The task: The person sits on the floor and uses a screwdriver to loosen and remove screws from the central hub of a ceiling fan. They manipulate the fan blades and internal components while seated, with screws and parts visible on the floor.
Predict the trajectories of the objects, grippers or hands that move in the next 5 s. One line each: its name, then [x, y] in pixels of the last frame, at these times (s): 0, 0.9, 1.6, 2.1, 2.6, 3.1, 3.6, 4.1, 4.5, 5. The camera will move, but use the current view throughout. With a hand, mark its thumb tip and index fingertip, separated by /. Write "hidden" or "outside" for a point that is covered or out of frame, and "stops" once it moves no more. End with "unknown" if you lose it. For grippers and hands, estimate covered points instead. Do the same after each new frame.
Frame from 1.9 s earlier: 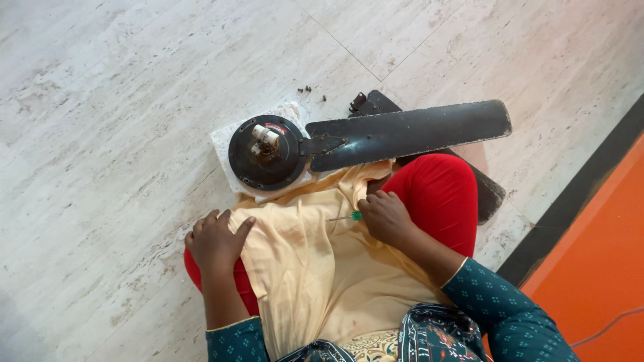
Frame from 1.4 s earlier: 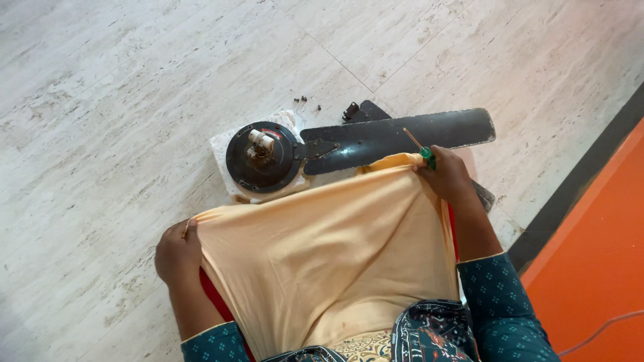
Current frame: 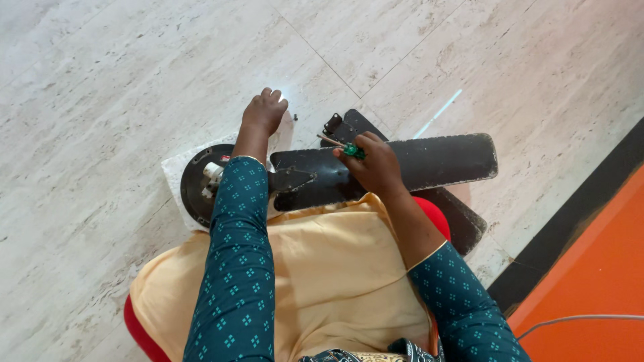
black ceiling fan hub with attached blade: [288, 180] [288, 180] [288, 180] [286, 178] [291, 179] [291, 187] [282, 172] [271, 155] [266, 139] [266, 138]
green-handled screwdriver: [345, 148] [339, 151] [330, 156] [327, 177] [330, 191] [328, 192] [324, 168] [319, 140] [313, 124] [303, 121]
bunch of small dark screws: hidden [259, 99] [244, 99] [230, 98] [172, 172] hidden hidden hidden hidden hidden
left hand: [276, 110]/[282, 107] [253, 88]/[257, 93] [266, 109]/[254, 105] [222, 83]/[234, 93] [169, 145]/[179, 156] [173, 171]/[172, 175] [180, 174]/[174, 175] [182, 171]/[172, 168] [190, 169]/[174, 169] [190, 170]/[167, 161]
right hand: [334, 152]/[358, 155] [327, 155]/[347, 152] [323, 162]/[342, 155] [325, 191]/[346, 191] [335, 209]/[343, 197] [330, 209]/[335, 193] [318, 182]/[336, 184] [310, 150]/[316, 157] [304, 132]/[310, 144] [295, 127]/[307, 131]

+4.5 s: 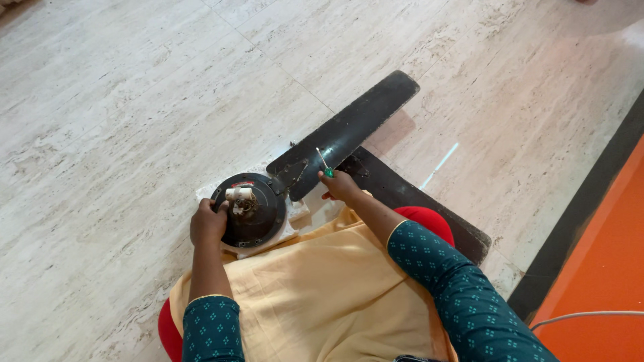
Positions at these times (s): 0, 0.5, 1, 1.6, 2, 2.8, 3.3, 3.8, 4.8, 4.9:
green-handled screwdriver: [326, 167] [318, 165] [306, 158] [381, 134] [336, 159] [379, 89] [324, 156] [308, 168] [292, 180] [296, 182]
left hand: [227, 202]/[214, 204] [227, 203]/[209, 197] [210, 205]/[201, 196] [198, 198]/[199, 194] [194, 196]/[202, 195] [195, 196]/[206, 198] [201, 202]/[204, 205] [209, 205]/[206, 210] [216, 204]/[212, 211] [216, 204]/[212, 211]
right hand: [319, 173]/[324, 183] [312, 168]/[321, 173] [302, 164]/[326, 151] [372, 135]/[376, 139] [336, 167]/[340, 156] [365, 94]/[364, 81] [321, 168]/[337, 169] [304, 177]/[318, 173] [295, 188]/[305, 163] [300, 191]/[310, 168]

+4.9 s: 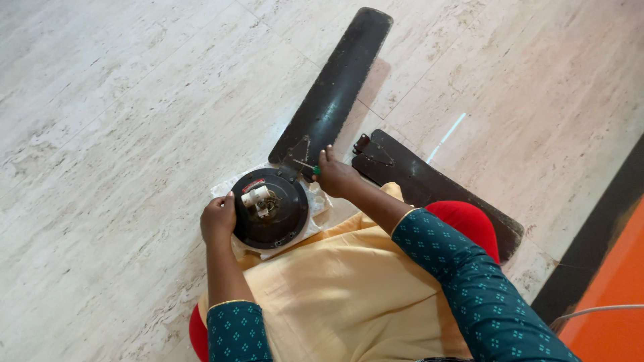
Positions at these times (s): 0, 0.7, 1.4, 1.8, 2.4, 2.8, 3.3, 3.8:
black ceiling fan hub with attached blade: [296, 155] [292, 157] [290, 151] [296, 151] [286, 148] [253, 148] [213, 179] [216, 178]
green-handled screwdriver: [311, 168] [299, 177] [308, 170] [327, 156] [317, 139] [275, 123] [207, 146] [266, 152]
left hand: [230, 194]/[227, 200] [234, 194]/[229, 200] [235, 196]/[230, 202] [235, 195]/[233, 212] [235, 190]/[233, 213] [239, 189]/[234, 213] [247, 193]/[242, 220] [244, 192]/[241, 214]
right hand: [316, 178]/[325, 152] [301, 184]/[311, 160] [310, 177]/[313, 152] [324, 161]/[335, 142] [310, 146]/[321, 136] [269, 130]/[280, 121] [206, 155]/[212, 138] [262, 163]/[261, 156]

